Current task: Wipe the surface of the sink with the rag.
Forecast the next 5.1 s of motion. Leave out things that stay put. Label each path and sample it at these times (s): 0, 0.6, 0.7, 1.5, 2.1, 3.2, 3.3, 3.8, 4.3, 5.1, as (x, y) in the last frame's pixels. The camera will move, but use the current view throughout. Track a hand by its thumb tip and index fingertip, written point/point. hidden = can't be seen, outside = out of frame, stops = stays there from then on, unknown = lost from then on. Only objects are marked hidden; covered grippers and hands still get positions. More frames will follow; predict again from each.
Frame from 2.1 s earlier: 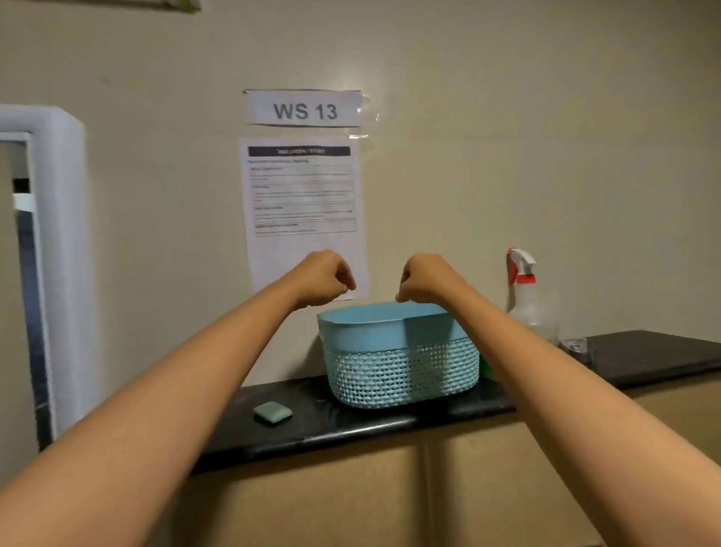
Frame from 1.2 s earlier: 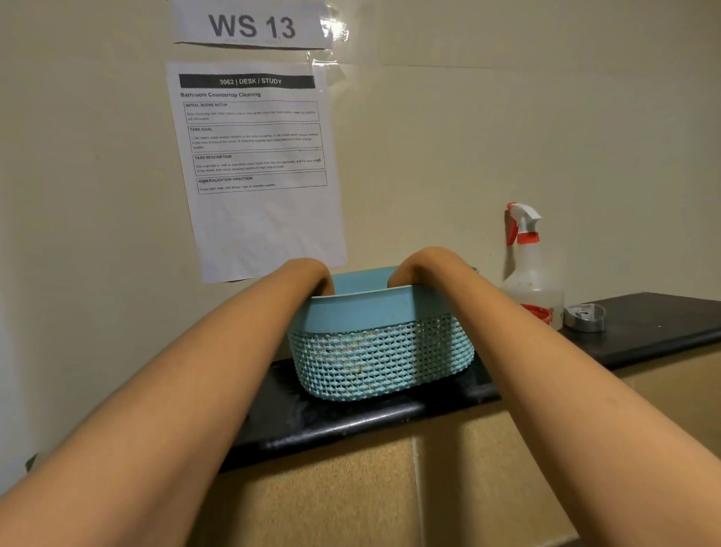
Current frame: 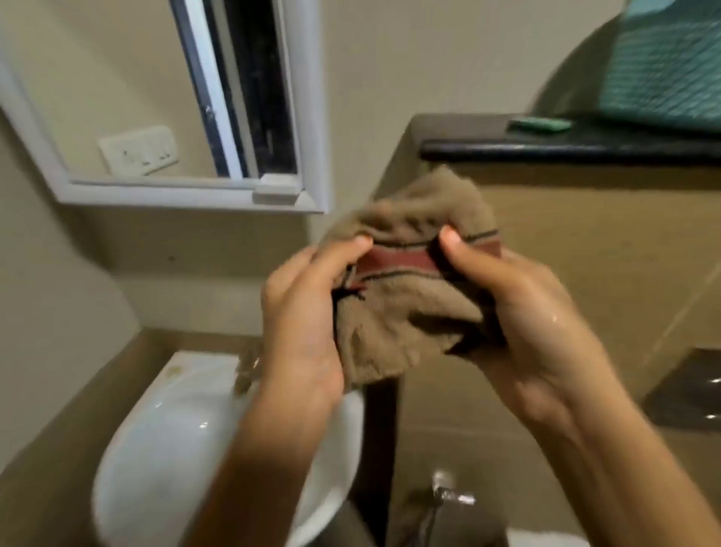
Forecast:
brown rag with red stripe: (408, 274) (114, 504) (112, 502) (168, 421) (220, 379) (177, 377) (177, 377) (216, 380) (221, 382) (232, 382)
left hand: (357, 272)/(362, 257) (100, 471)/(140, 465) (98, 466)/(132, 463) (171, 396)/(172, 399) (167, 355)/(166, 345) (149, 360)/(152, 354) (149, 361)/(150, 354) (193, 368)/(191, 353) (152, 376)/(160, 382) (146, 378)/(156, 384)
right hand: (421, 267)/(397, 268) (117, 479)/(139, 482) (116, 484)/(170, 454) (166, 420)/(196, 385) (193, 367)/(236, 352) (144, 383)/(155, 359) (146, 382)/(154, 361) (189, 380)/(204, 355) (198, 370)/(230, 354) (211, 379)/(230, 363)

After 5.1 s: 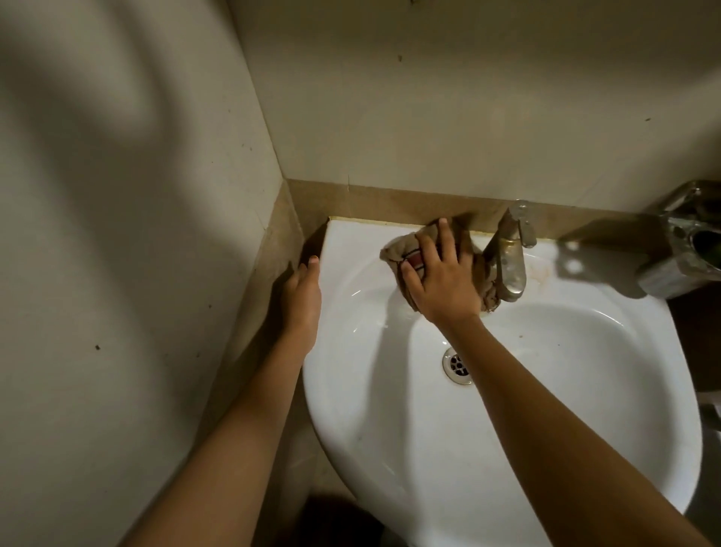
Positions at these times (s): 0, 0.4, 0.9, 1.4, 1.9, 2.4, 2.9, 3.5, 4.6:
brown rag with red stripe: (439, 267) (370, 278) (346, 394) (357, 403) (417, 357) (358, 392) (453, 397) (374, 435) (447, 505)
left hand: (314, 260)/(317, 265) (298, 265)/(307, 266) (334, 356)/(304, 341) (354, 371)/(295, 344) (384, 339)/(351, 294) (336, 338)/(288, 299) (396, 357)/(369, 312) (338, 378)/(295, 346) (402, 455)/(352, 406)
right hand: (407, 262)/(424, 237) (330, 277)/(345, 252) (300, 400)/(327, 344) (306, 404)/(333, 348) (388, 340)/(417, 317) (313, 371)/(342, 334) (406, 392)/(424, 361) (339, 419)/(349, 382) outside/(413, 450)

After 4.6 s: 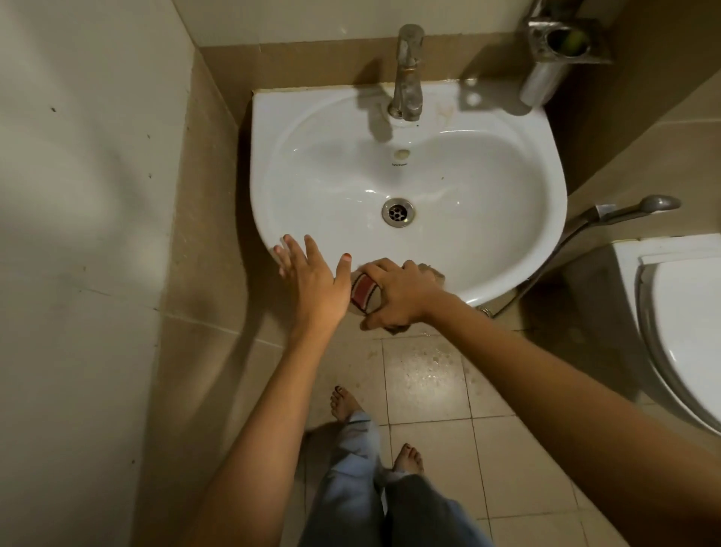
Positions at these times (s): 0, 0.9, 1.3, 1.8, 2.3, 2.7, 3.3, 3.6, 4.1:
brown rag with red stripe: (390, 293) (435, 295) (474, 273) (359, 240) (429, 216) (465, 256) (532, 193) (533, 241) (541, 170)
left hand: (344, 252)/(300, 232) (417, 266)/(399, 260) (423, 244)/(388, 231) (333, 206)/(312, 180) (401, 210)/(382, 181) (436, 215)/(414, 185) (470, 200)/(446, 175) (506, 207)/(487, 182) (515, 158)/(496, 134)
right hand: (360, 324)/(360, 266) (400, 323)/(399, 278) (421, 282)/(424, 260) (325, 252)/(329, 216) (399, 226)/(408, 199) (412, 269)/(434, 243) (495, 215)/(504, 182) (485, 238)/(512, 206) (508, 173)/(534, 139)

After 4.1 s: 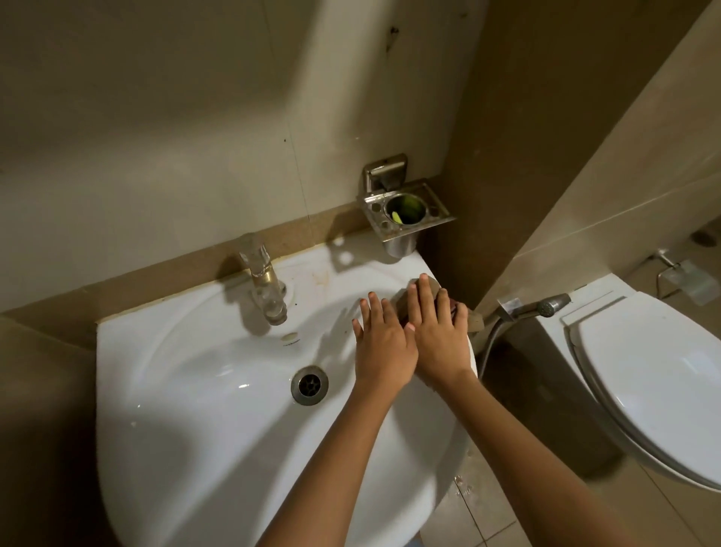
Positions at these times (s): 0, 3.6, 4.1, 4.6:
brown rag with red stripe: (434, 314) hidden (296, 317) (287, 354)
left hand: (403, 315)/(377, 290) (399, 326)/(372, 308) (268, 365)/(218, 345) (281, 375)/(239, 354)

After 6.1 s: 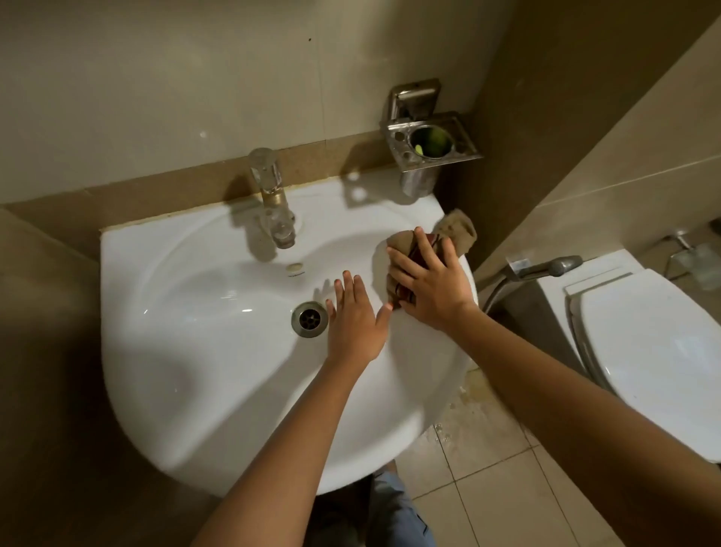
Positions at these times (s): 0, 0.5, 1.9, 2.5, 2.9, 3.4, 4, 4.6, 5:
brown rag with red stripe: (426, 257) (401, 305) (427, 363) (272, 459) (180, 399) (146, 305) (187, 246) (189, 273) (247, 261)
left hand: (385, 301)/(353, 274) (350, 332)/(319, 309) (329, 370)/(304, 369) (147, 371)/(130, 353) (75, 354)/(76, 344) (49, 311)/(56, 305) (154, 290)/(128, 259) (126, 292)/(109, 265) (148, 298)/(128, 269)
right hand: (392, 300)/(387, 262) (364, 342)/(365, 306) (377, 413)/(389, 375) (230, 502)/(234, 434) (122, 432)/(134, 374) (100, 315)/(112, 281) (143, 276)/(150, 232) (134, 297)/(145, 259) (212, 289)/(217, 244)

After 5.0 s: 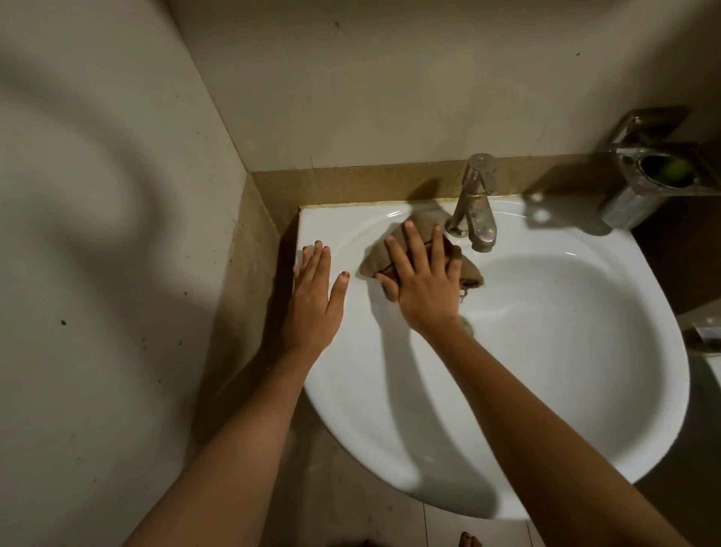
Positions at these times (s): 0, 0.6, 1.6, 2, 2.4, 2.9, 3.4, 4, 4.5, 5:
brown rag with red stripe: (419, 259) (363, 315) (509, 325) (468, 348) (376, 379) (536, 358) (423, 419) (566, 436) (551, 472) (629, 393)
left hand: (341, 273)/(326, 244) (334, 267)/(329, 246) (391, 319)/(376, 290) (376, 326)/(367, 305) (368, 339)/(361, 321) (470, 391)/(446, 358) (389, 378)/(372, 351) (485, 408)/(459, 381) (536, 400)/(510, 395) (538, 378)/(517, 369)
right hand: (381, 279)/(395, 239) (322, 317)/(343, 272) (465, 334)/(478, 306) (423, 351)/(440, 322) (330, 381)/(347, 337) (489, 384)/(492, 350) (372, 432)/(377, 384) (554, 509)/(507, 431) (525, 522)/(498, 462) (612, 426)/(575, 385)

